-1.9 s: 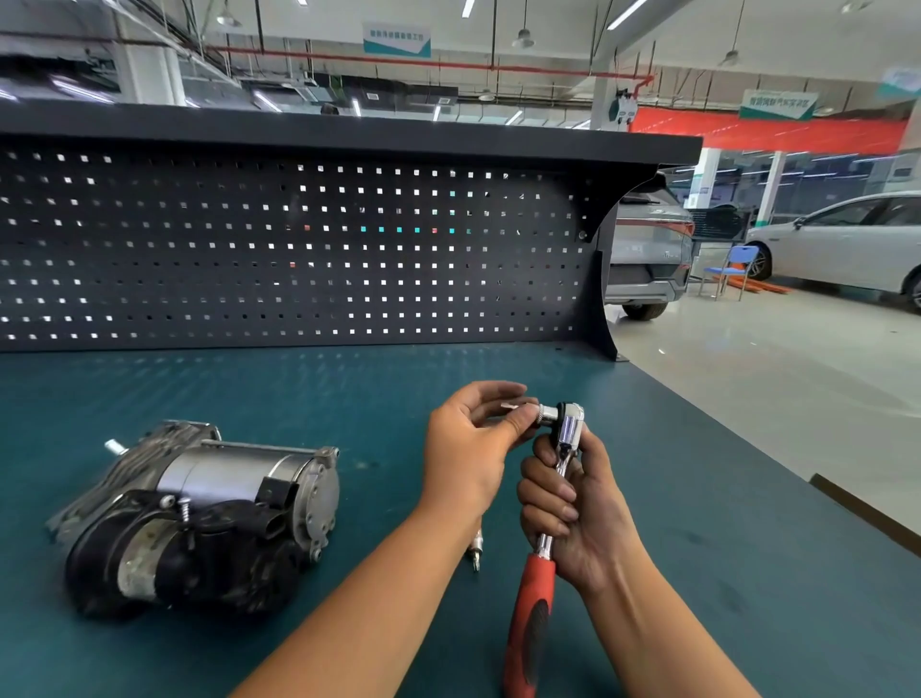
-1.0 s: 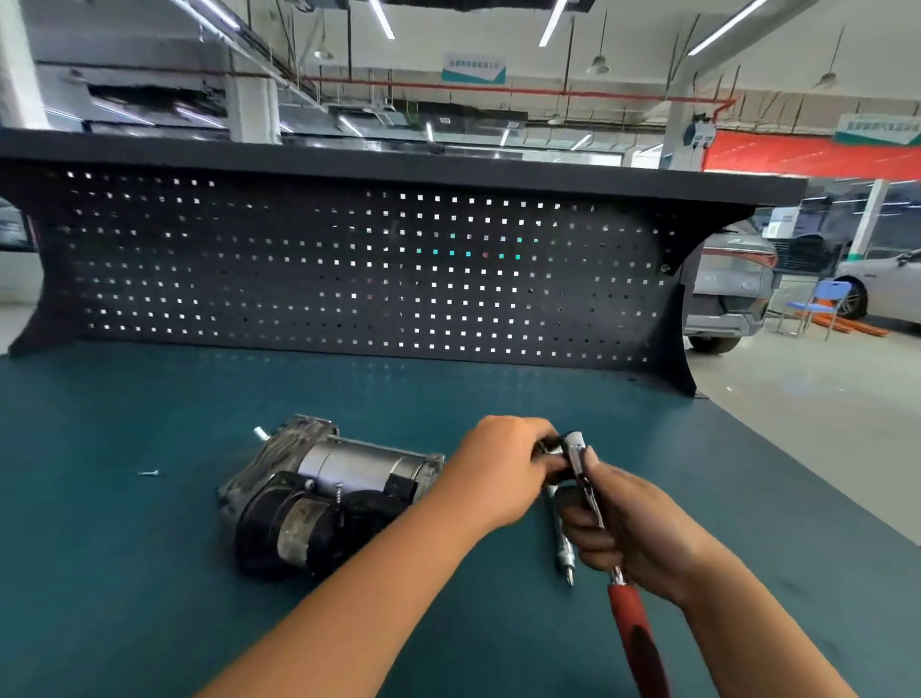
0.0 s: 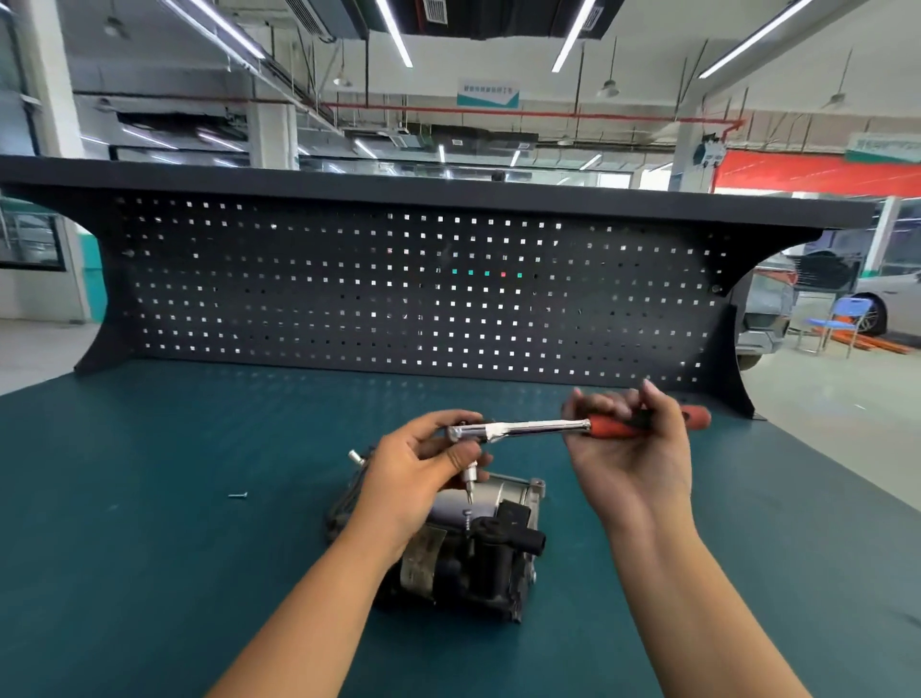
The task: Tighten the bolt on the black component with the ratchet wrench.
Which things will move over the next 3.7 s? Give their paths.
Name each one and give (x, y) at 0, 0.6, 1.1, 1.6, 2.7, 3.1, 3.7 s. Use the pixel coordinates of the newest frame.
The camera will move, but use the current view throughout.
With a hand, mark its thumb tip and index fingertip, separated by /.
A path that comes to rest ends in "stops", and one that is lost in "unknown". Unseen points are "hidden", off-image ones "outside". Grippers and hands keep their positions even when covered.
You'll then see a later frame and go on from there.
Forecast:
ratchet wrench with red handle: (583, 426) (570, 446) (578, 448) (581, 448) (542, 501) (457, 517) (486, 514)
small silver bolt: (468, 521) (471, 523) (470, 524) (471, 526) (470, 522) (457, 532) (417, 560)
left hand: (481, 448)/(485, 416) (467, 535)/(475, 504) (471, 532)/(476, 505) (472, 533)/(476, 506) (467, 506)/(477, 491) (460, 485)/(470, 507) (474, 471)/(483, 487)
right hand: (636, 380)/(639, 399) (612, 412)/(626, 443) (623, 411)/(645, 456) (626, 414)/(644, 445) (580, 469)/(577, 506) (373, 496)/(405, 511) (468, 451)/(466, 496)

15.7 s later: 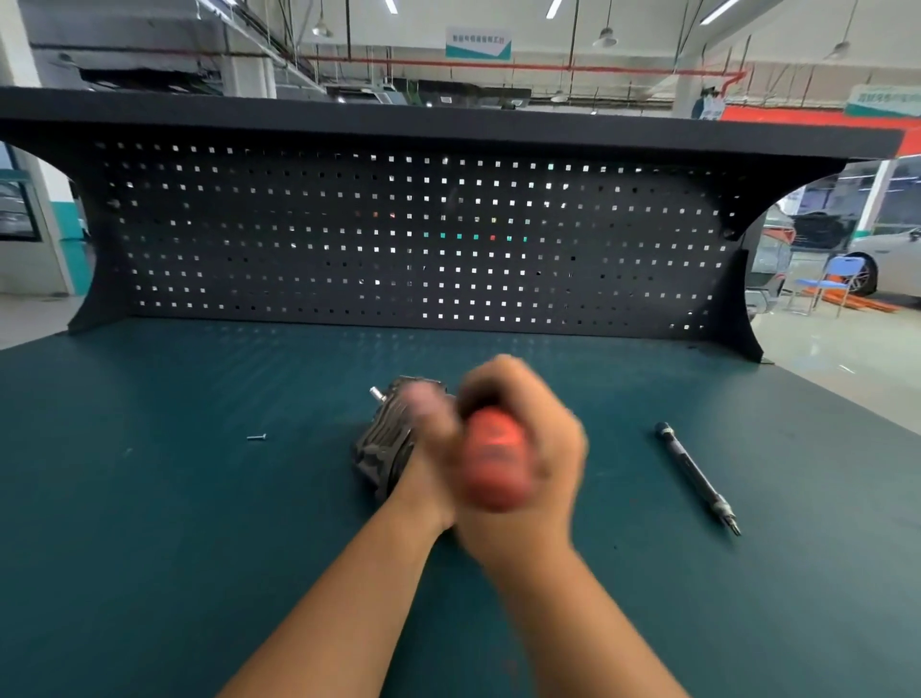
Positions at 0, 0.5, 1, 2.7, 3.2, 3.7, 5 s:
ratchet wrench with red handle: hidden (635, 385) (629, 373) (557, 426) (629, 380) (599, 379) (677, 419)

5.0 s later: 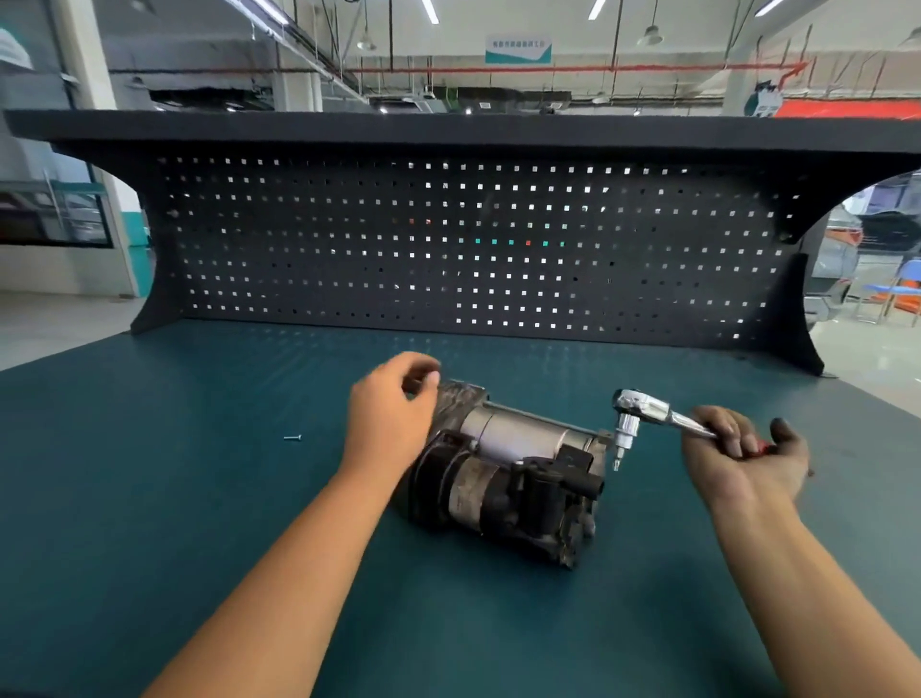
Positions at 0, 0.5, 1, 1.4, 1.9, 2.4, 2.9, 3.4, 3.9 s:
ratchet wrench with red handle: (724, 438) (691, 444) (700, 445) (719, 445) (724, 445) (724, 442) (685, 408) (695, 406) (730, 410)
small silver bolt: (292, 438) (374, 441) (482, 446) (596, 451) (608, 455) (601, 458) (586, 454) stops
left hand: (429, 374)/(443, 370) (285, 443)/(301, 443) (419, 415)/(438, 404) (570, 441)/(580, 427) (581, 447)/(592, 440) (575, 458)/(580, 442) (567, 462)/(576, 434) stops
right hand: (767, 414)/(763, 455) (749, 405)/(730, 428) (751, 406)/(730, 427) (778, 413)/(753, 434) (786, 411)/(760, 432) (778, 405)/(780, 446) (735, 376)/(722, 404) (750, 368)/(743, 401) (790, 376)/(770, 397)

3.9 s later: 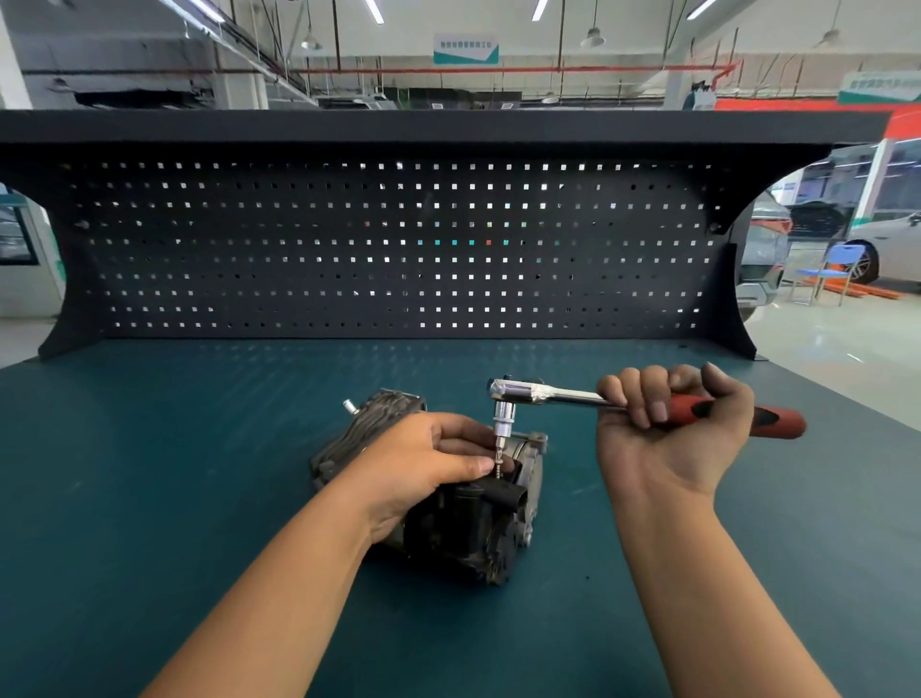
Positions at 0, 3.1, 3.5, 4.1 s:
ratchet wrench with red handle: (645, 407) (625, 391) (637, 422) (613, 422)
left hand: (490, 472)/(506, 446) (512, 414)/(518, 444) (523, 414)/(524, 439) (513, 413)/(522, 452)
right hand: (697, 369)/(681, 392) (681, 350)/(656, 375) (661, 372)/(651, 406) (616, 367)/(608, 399)

